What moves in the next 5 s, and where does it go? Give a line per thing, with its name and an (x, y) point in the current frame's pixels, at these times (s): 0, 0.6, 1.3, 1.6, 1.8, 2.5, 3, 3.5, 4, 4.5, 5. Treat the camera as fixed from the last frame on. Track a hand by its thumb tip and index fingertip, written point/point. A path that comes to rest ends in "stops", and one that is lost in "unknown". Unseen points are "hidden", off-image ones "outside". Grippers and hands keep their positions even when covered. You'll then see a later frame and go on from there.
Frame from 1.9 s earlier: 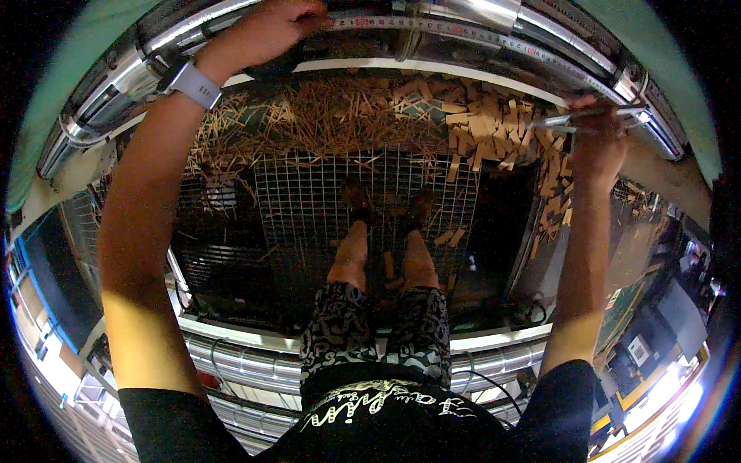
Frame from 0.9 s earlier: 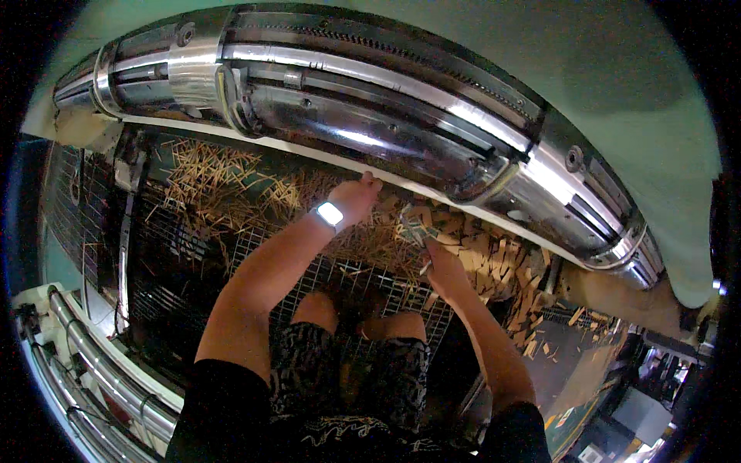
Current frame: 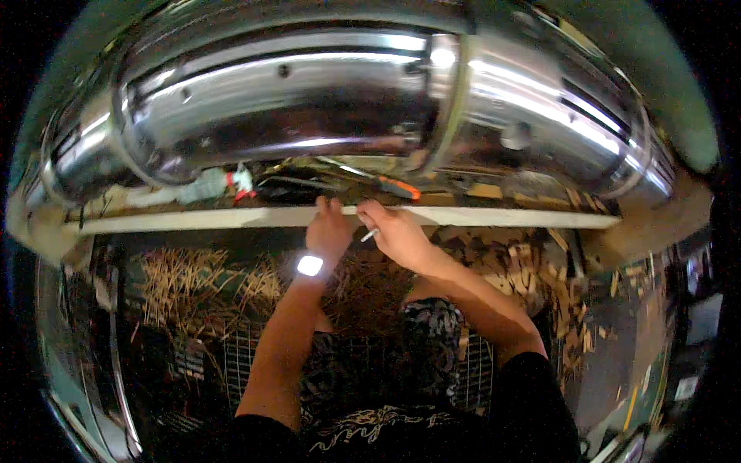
silver hex key wrench: (370, 234) (501, 221) (619, 210) (620, 203) (621, 202) (614, 208) (614, 211) (618, 219) (611, 220) (609, 214) (603, 215)
left hand: (347, 220)/(338, 205) (332, 208)/(325, 194) (332, 209)/(324, 188) (329, 208)/(322, 188) (332, 208)/(324, 188) (336, 209)/(326, 190) (328, 211)/(322, 194) (337, 209)/(328, 192) stops
right hand: (374, 230)/(368, 212) (545, 235)/(539, 241) (623, 210)/(608, 212) (622, 204)/(609, 206) (623, 203)/(610, 206) (631, 217)/(618, 202) (629, 219)/(622, 205) (631, 215)/(621, 218) (620, 225)/(615, 212) (617, 225)/(618, 223) (607, 220)/(602, 209)

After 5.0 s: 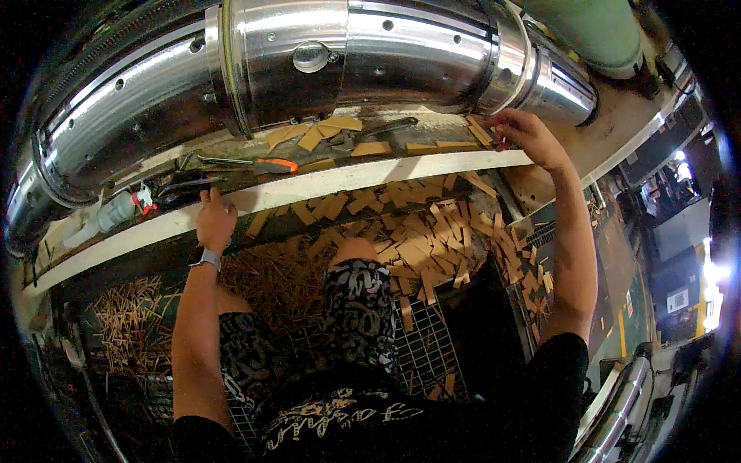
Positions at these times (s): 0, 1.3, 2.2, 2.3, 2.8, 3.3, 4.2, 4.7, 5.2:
silver hex key wrench: (496, 130) (504, 119) (495, 129) (494, 128) (509, 116) (498, 124) (499, 114) (478, 132) (475, 123)
right hand: (501, 133)/(493, 125) (512, 127)/(512, 114) (511, 118)/(499, 121) (516, 119)/(497, 123) (516, 115)/(502, 121) (510, 125)/(491, 103) (487, 118)/(483, 112) (483, 147)/(482, 137) (487, 136)/(483, 127)

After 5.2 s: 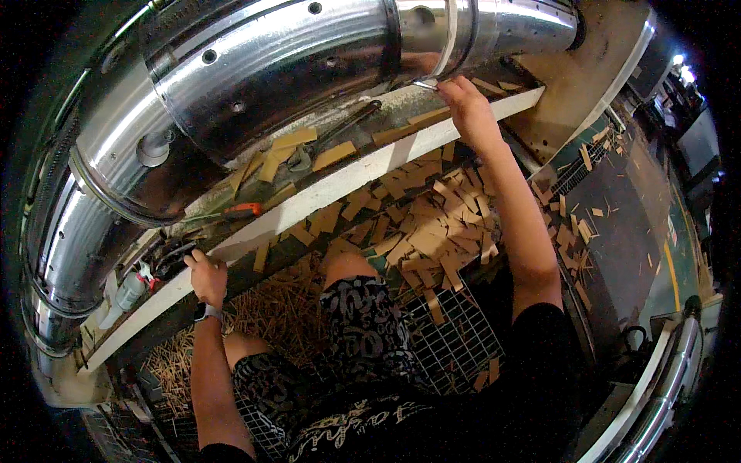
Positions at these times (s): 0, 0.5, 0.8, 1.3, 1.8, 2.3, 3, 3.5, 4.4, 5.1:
silver hex key wrench: (431, 87) (429, 98) (422, 108) (424, 114) (425, 108) (429, 106) (444, 91) (441, 93) (444, 97) (429, 86)
left hand: (218, 261)/(200, 255) (218, 254)/(199, 252) (222, 252)/(199, 247) (224, 253)/(201, 250) (233, 250)/(211, 244) (222, 247)/(199, 248) stops
right hand: (451, 98)/(443, 89) (437, 110)/(439, 114) (423, 123)/(416, 140) (428, 124)/(420, 141) (428, 120)/(419, 134) (440, 118)/(442, 134) (453, 100)/(459, 106) (445, 104)/(452, 110) (450, 110)/(458, 122) (437, 93)/(447, 93)

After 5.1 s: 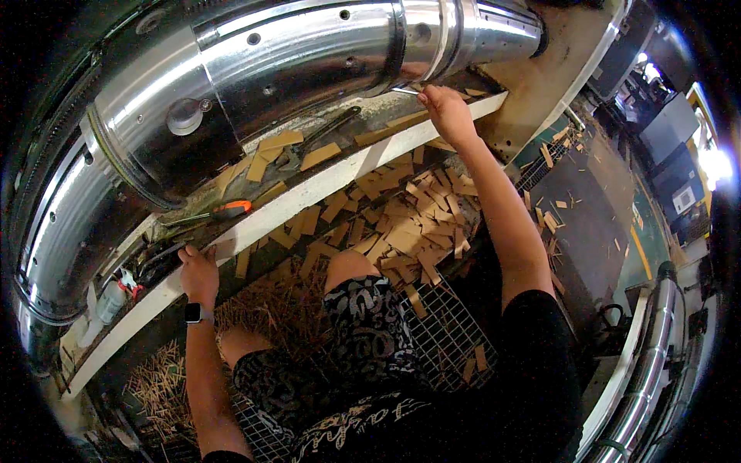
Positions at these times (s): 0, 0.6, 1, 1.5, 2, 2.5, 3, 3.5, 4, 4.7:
silver hex key wrench: (412, 91) (400, 110) (408, 109) (408, 109) (414, 97) (412, 96) (403, 92) (394, 92) (397, 98) (400, 98)
right hand: (420, 97)/(427, 97) (405, 119)/(407, 132) (411, 121)/(407, 140) (415, 118)/(419, 127) (422, 103)/(429, 104) (421, 100)/(429, 101) (418, 97)/(424, 95) (405, 98)/(414, 97) (403, 103)/(414, 110) (408, 105)/(417, 106)

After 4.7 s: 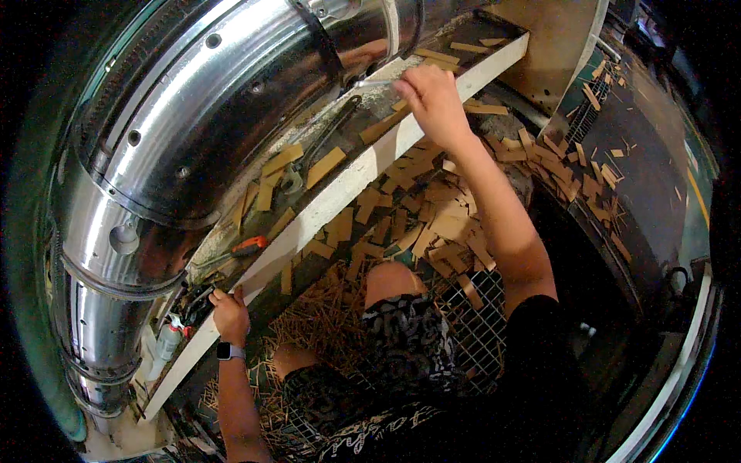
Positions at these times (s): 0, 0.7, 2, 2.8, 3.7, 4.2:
silver hex key wrench: (382, 82) (398, 72) (409, 75) (408, 59) (204, 214) (209, 243)
left hand: (237, 288)/(218, 293) (237, 288)/(221, 295) (248, 288)/(225, 285) (247, 284)/(227, 283) (249, 275)/(230, 277) (248, 275)/(230, 278)
right hand: (395, 88)/(408, 85) (409, 77)/(422, 78) (417, 86)/(431, 97) (423, 78)/(417, 65) (210, 225)/(203, 218) (184, 222)/(201, 235)

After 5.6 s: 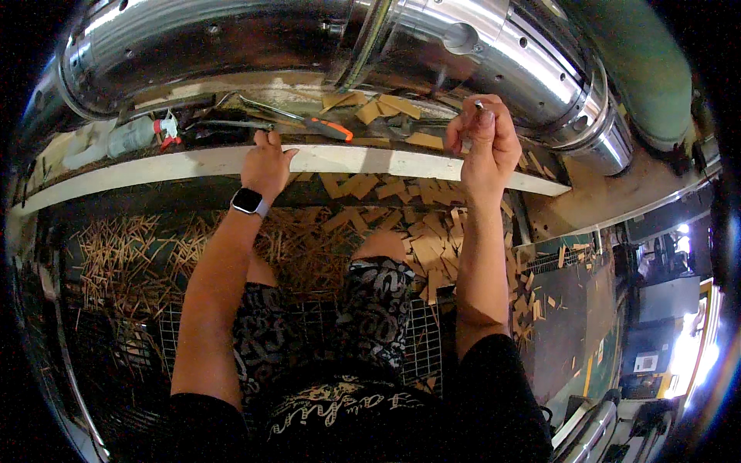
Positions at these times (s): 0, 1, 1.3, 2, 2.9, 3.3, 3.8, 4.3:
silver hex key wrench: (478, 109) (472, 118) (479, 99) (460, 120) (469, 97) (472, 119) (457, 129) (479, 109)
right hand: (485, 108)/(464, 108) (496, 112)/(466, 95) (481, 101)/(468, 108) (478, 137)/(447, 109) (475, 98)/(473, 99) (496, 98)/(480, 117) (493, 120)/(472, 112) (481, 112)/(493, 106)

